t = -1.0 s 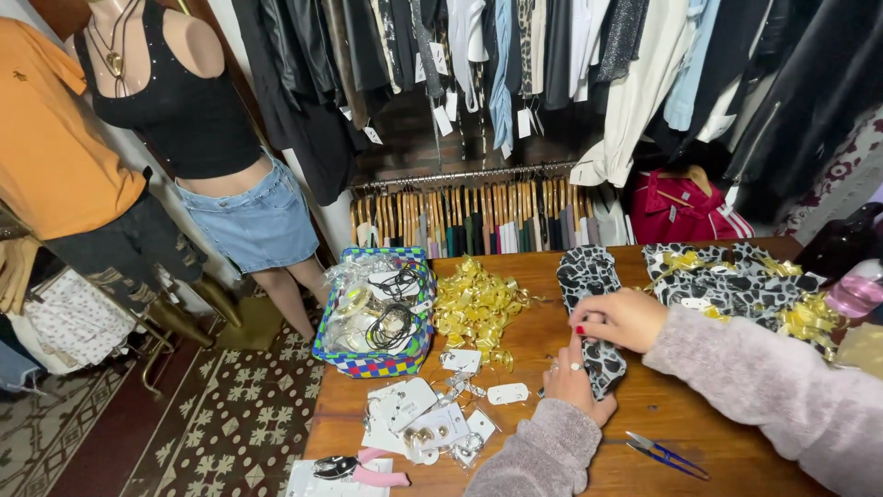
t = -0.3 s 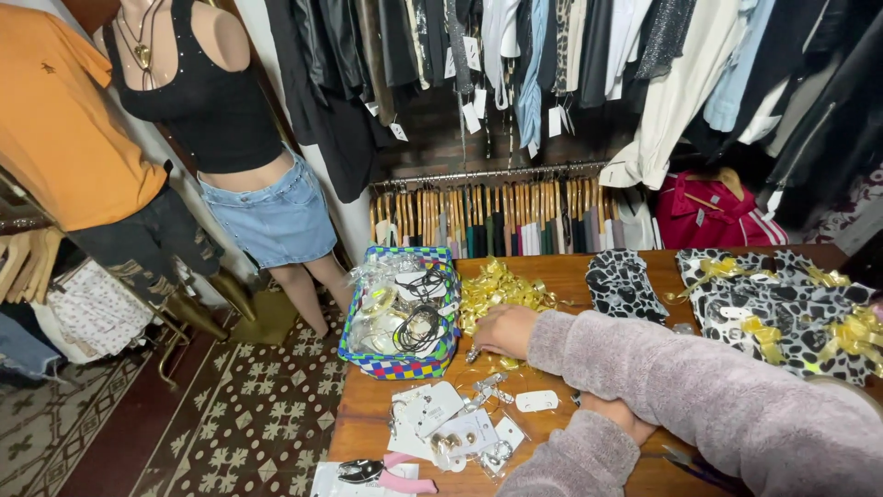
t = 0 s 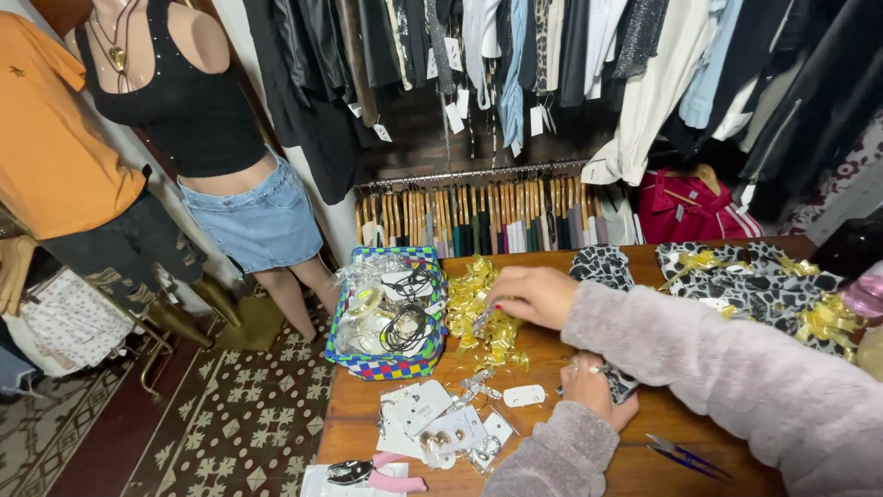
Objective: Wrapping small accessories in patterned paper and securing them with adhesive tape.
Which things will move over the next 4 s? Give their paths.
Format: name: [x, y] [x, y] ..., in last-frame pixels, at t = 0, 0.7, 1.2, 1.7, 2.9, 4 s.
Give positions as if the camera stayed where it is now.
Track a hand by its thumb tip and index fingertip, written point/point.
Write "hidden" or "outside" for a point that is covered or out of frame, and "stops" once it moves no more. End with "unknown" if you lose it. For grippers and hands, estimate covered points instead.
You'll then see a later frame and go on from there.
black-and-white patterned paper pouch: [618, 382] [605, 369] [610, 372] [607, 400] stops
small white jewelry card: [484, 316] [613, 351] [605, 341] [621, 343] [638, 357] hidden
left hand: [633, 394]/[609, 362] [639, 387]/[586, 325] [656, 401]/[581, 324] [600, 362]/[599, 348] [605, 385]/[594, 354] [588, 358]/[578, 337]
right hand: [499, 307]/[488, 307] [615, 339]/[606, 343] [608, 345]/[601, 347] [623, 336]/[613, 341] [631, 350]/[628, 352] [623, 361]/[625, 355]

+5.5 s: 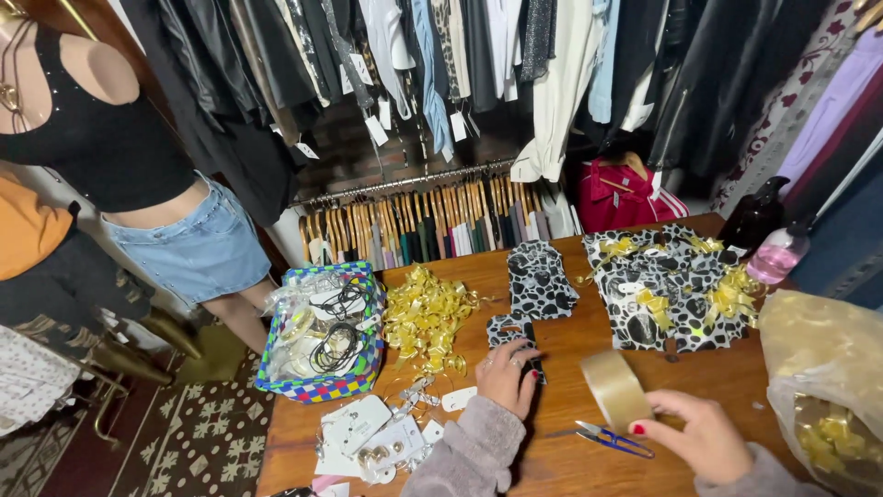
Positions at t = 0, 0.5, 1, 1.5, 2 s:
roll of adhesive tape: [615, 391] [554, 425] [544, 441] [548, 456] [553, 468]
blue thread snips: [614, 440] [614, 440] [614, 440] [601, 437] [600, 395]
left hand: [529, 373]/[537, 353] [534, 398]/[535, 404] [513, 371]/[517, 374] [527, 390]/[537, 396] [543, 404]/[559, 400]
right hand: [633, 428]/[628, 408] [563, 455]/[561, 442] [555, 474]/[558, 468] [609, 450]/[601, 430] [608, 401]/[576, 399]

